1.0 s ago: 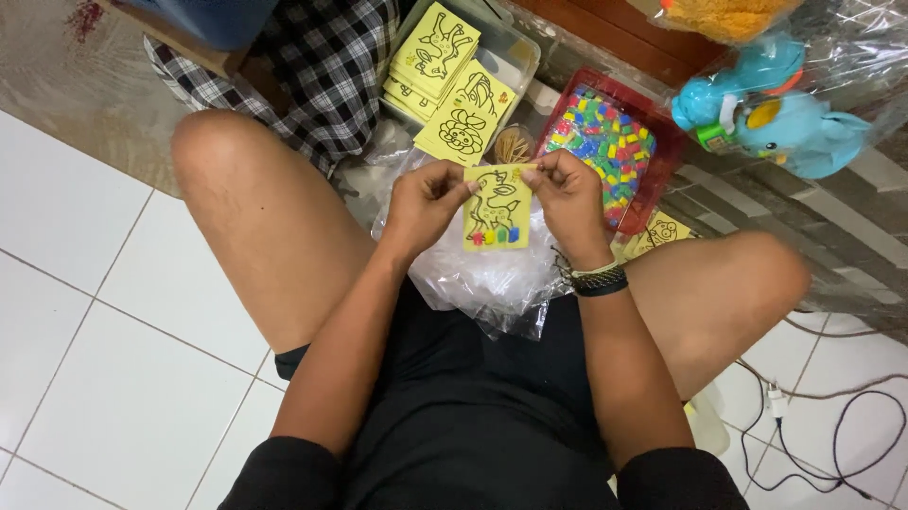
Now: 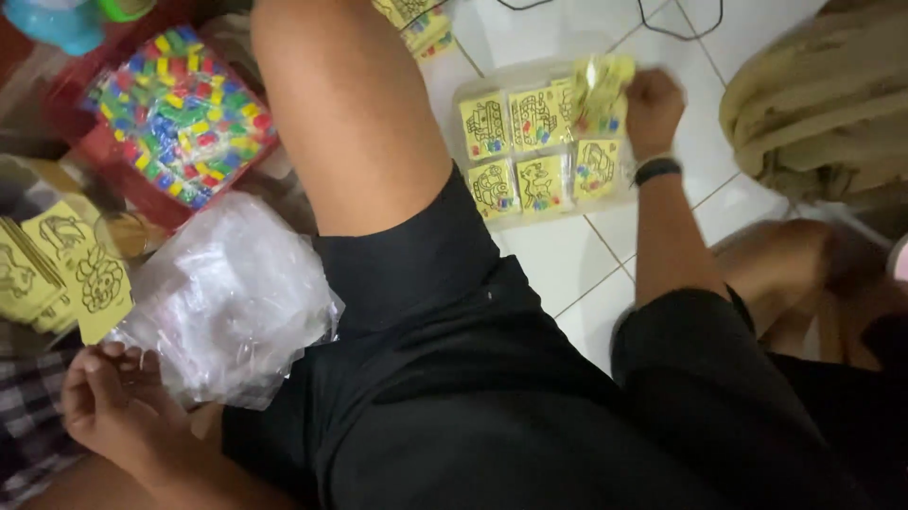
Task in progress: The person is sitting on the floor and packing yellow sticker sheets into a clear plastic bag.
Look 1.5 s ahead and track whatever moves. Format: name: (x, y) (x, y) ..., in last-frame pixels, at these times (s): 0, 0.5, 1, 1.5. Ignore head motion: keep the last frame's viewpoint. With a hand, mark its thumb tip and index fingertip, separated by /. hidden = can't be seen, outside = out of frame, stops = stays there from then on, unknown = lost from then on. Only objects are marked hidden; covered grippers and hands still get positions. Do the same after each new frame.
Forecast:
yellow deer sticker sheet in clear packet: (602, 92) (545, 163) hidden hidden
left hand: (91, 358)/(95, 353) (119, 350)/(119, 338) (126, 334)/(113, 327) (68, 389)/(57, 380)
right hand: (624, 86)/(629, 85) (524, 169)/(527, 173) (509, 135)/(510, 128) (137, 241)/(109, 240)

